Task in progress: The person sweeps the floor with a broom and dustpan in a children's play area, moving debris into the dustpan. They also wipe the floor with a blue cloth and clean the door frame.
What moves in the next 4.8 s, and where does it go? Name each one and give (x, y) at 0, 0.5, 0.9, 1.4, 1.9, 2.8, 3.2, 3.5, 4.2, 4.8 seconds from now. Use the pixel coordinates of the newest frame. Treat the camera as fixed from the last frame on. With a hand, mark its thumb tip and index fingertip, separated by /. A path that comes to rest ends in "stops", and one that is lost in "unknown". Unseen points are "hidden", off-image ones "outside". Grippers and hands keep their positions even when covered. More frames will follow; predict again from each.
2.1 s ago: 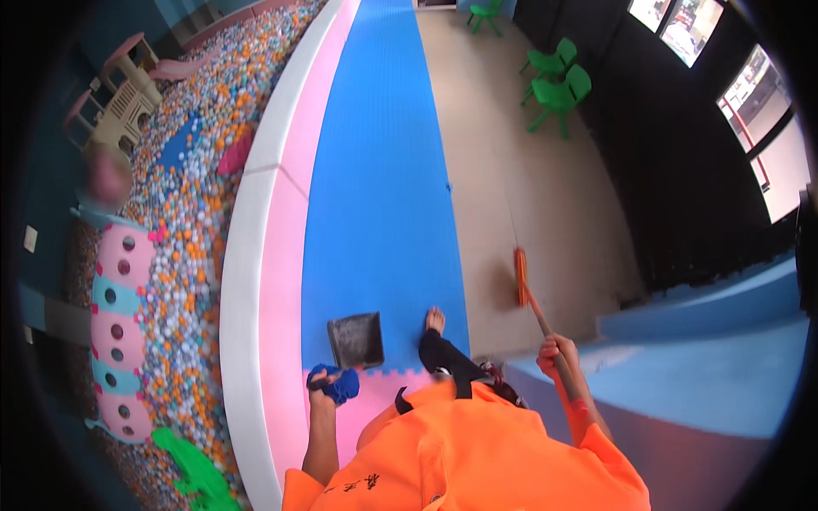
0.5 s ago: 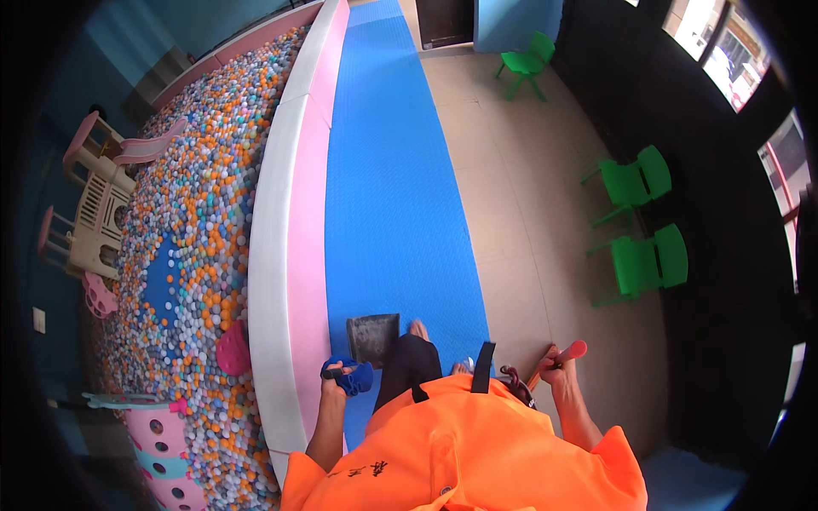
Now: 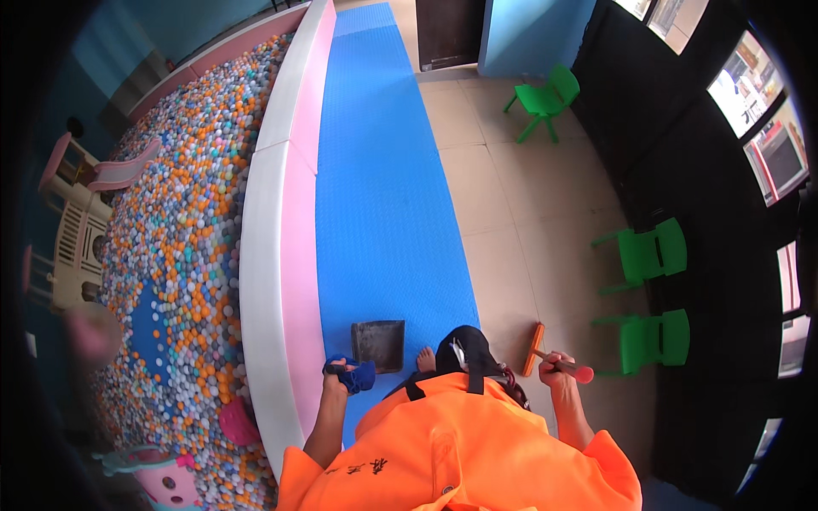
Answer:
orange broom with long handle: (542, 355) (499, 167) (460, 85) (435, 62) (400, 17) outside outside outside outside outside
dark gray long-handled dustpan: (378, 346) (360, 192) (362, 130) (354, 76) (347, 40) (355, 14) (365, 6) (378, 2) outside outside
blue cloth: (358, 376) (332, 225) (334, 148) (333, 86) (334, 48) (341, 15) (351, 7) (363, 1) outside outside
left hand: (340, 361)/(343, 363) (319, 213)/(322, 215) (324, 134)/(327, 138) (327, 81)/(326, 83) (329, 44)/(328, 47) (338, 12)/(338, 14) (350, 4)/(349, 5) outside/(361, 0) outside outside
right hand: (555, 351)/(558, 352) (497, 165)/(500, 166) (462, 87)/(466, 89) (437, 63)/(438, 62) (406, 15)/(402, 15) outside outside outside outside outside

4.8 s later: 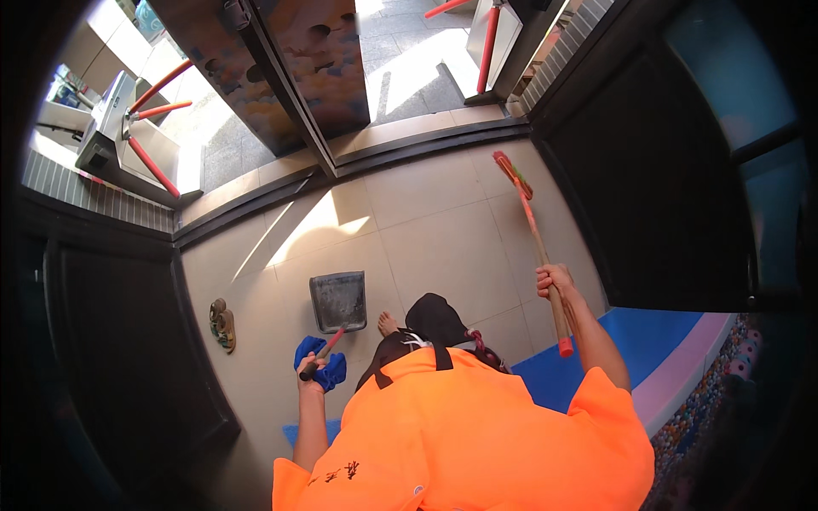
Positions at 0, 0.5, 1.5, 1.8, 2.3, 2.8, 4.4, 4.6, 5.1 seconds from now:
orange broom with long handle: (538, 243) (521, 220) (472, 196) (449, 233) (432, 234) (364, 219) (493, 309) (515, 320) (438, 354)
dark gray long-handled dustpan: (339, 301) (341, 229) (334, 197) (319, 218) (308, 226) (293, 258) (385, 243) (380, 247) (379, 248)
blue cloth: (327, 367) (311, 286) (295, 252) (291, 251) (277, 283) (266, 299) (349, 271) (346, 268) (344, 266)
left hand: (311, 357)/(309, 355) (299, 271)/(297, 269) (287, 235)/(287, 236) (285, 236)/(288, 238) (269, 268)/(269, 268) (257, 284)/(260, 283) (354, 254)/(356, 254) stops
right hand: (537, 267)/(543, 271) (513, 255)/(516, 253) (479, 234)/(479, 236) (468, 285)/(470, 290) (483, 290)/(490, 290) (401, 242)/(411, 247) (502, 387)/(510, 387) (511, 383)/(519, 384) (439, 410)/(439, 409)

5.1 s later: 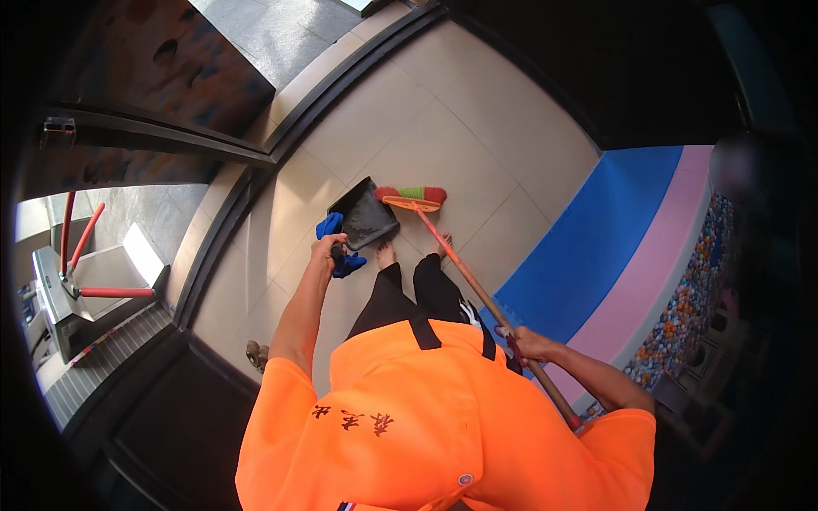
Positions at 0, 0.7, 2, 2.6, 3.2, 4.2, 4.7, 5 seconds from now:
orange broom with long handle: (483, 295) (491, 206) (513, 82) (387, 107) (265, 238) (197, 275) (291, 199) (365, 197)
dark gray long-handled dustpan: (364, 216) (345, 232) (330, 257) (354, 301) (329, 336) (274, 345) (271, 354) (290, 356)
blue cloth: (343, 254) (329, 278) (345, 327) (385, 335) (380, 358) (330, 372) (323, 386) (335, 389)
left hand: (343, 238)/(343, 237) (317, 262)/(318, 259) (326, 326)/(324, 323) (363, 344)/(364, 342) (366, 370)/(367, 368) (327, 388)/(329, 385) (314, 393)/(315, 390) (319, 395)/(321, 392)
right hand: (511, 348)/(511, 346) (516, 257)/(519, 259) (527, 106)/(529, 108) (449, 109)/(455, 108) (298, 209)/(304, 203) (207, 247)/(202, 255) (341, 163)/(324, 166) (442, 183)/(424, 174)

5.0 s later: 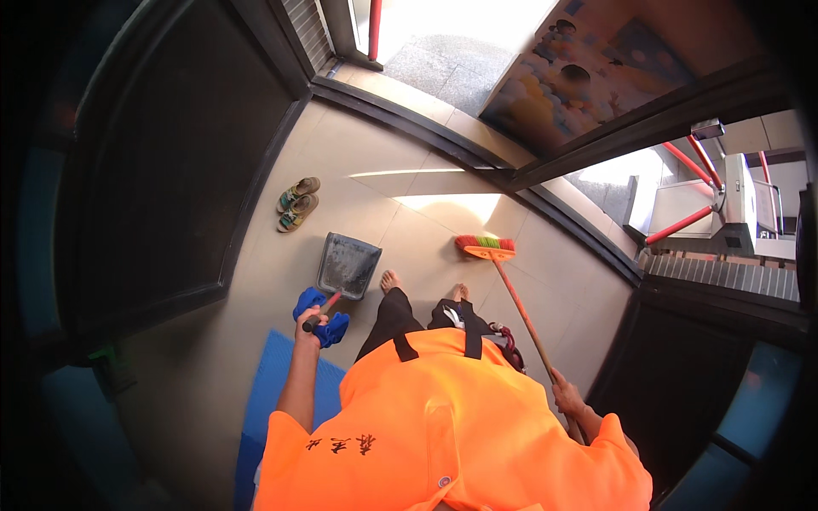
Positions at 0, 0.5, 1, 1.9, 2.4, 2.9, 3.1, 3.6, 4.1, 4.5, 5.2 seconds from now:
orange broom with long handle: (528, 326) (541, 297) (562, 372) (479, 401) (511, 421) (501, 422) (528, 404) (481, 415) (489, 404) (538, 404) (591, 428)
dark gray long-handled dustpan: (348, 267) (396, 287) (464, 297) (408, 306) (412, 318) (413, 325) (409, 327) (387, 349) (386, 348) (402, 326) (503, 310)
blue cloth: (327, 324) (353, 338) (406, 334) (369, 331) (364, 336) (370, 333) (360, 354) (350, 374) (365, 369) (372, 351) (458, 314)
left hand: (315, 309)/(315, 307) (343, 321)/(340, 316) (409, 318)/(404, 311) (373, 316)/(372, 309) (372, 319)/(371, 313) (373, 327)/(372, 320) (364, 339)/(362, 333) (343, 355)/(342, 360) (361, 354)/(359, 351) (372, 337)/(372, 333) (473, 300)/(469, 299)
right hand: (555, 387)/(555, 370) (562, 351)/(562, 333) (570, 429)/(572, 414) (501, 466)/(499, 437) (499, 467)/(513, 442) (518, 476)/(515, 451) (533, 449)/(535, 423) (501, 445)/(492, 419) (511, 456)/(512, 429) (530, 438)/(537, 424) (599, 437)/(598, 429)

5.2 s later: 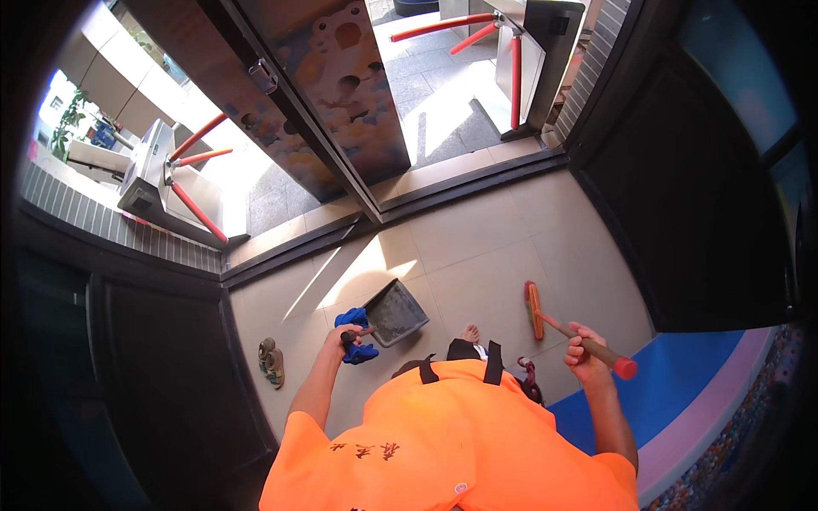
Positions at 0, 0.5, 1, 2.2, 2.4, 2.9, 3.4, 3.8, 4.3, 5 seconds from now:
orange broom with long handle: (562, 330) (577, 308) (550, 295) (550, 297) (549, 295) (535, 303) (555, 357) (594, 344) (605, 356) (674, 263)
dark gray long-handled dustpan: (394, 313) (421, 259) (422, 246) (389, 249) (389, 253) (390, 257) (430, 247) (507, 228) (586, 219) (593, 224)
blue cloth: (358, 345) (376, 270) (380, 240) (342, 229) (339, 236) (344, 231) (417, 196) (531, 173) (614, 175) (622, 186)
left hand: (357, 328)/(358, 329) (384, 255)/(384, 257) (390, 230)/(388, 230) (350, 213)/(349, 217) (346, 216)/(346, 220) (356, 221)/(353, 225) (424, 198)/(422, 199) (527, 178)/(522, 179) (616, 181)/(613, 178) (633, 190)/(631, 189)
right hand: (583, 329)/(576, 323) (599, 315)/(594, 311) (564, 310)/(562, 304) (575, 309)/(572, 295) (564, 298)/(565, 296) (542, 307)/(541, 314) (584, 374)/(574, 377) (612, 345)/(603, 350) (608, 358)/(605, 359) (678, 274)/(680, 272)

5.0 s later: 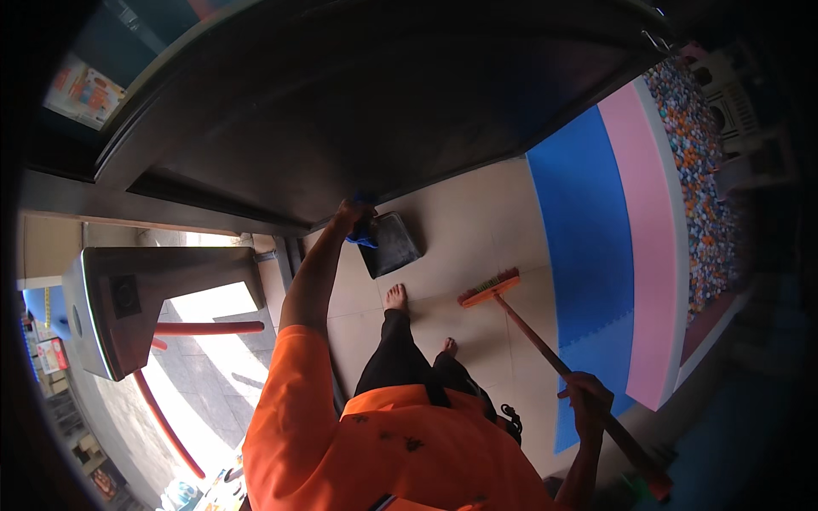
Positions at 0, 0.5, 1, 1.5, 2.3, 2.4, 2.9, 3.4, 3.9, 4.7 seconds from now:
orange broom with long handle: (552, 359) (509, 289) (465, 174) (458, 193) hidden hidden hidden hidden hidden hidden
blue cloth: (363, 229) (339, 202) (302, 319) (381, 395) (391, 462) (388, 473) (375, 509) outside outside outside
left hand: (372, 209)/(369, 211) (348, 188)/(351, 197) (314, 318)/(318, 317) (374, 389)/(378, 384) (387, 458)/(404, 447) (386, 472)/(402, 455) (400, 504)/(396, 492) outside outside outside
right hand: (572, 388)/(571, 381) (520, 291)/(515, 291) (452, 136)/(459, 150) (442, 130)/(454, 135) (390, 370)/(399, 375) (384, 434)/(398, 436) outside/(378, 508) outside (318, 501)/(325, 495) outside

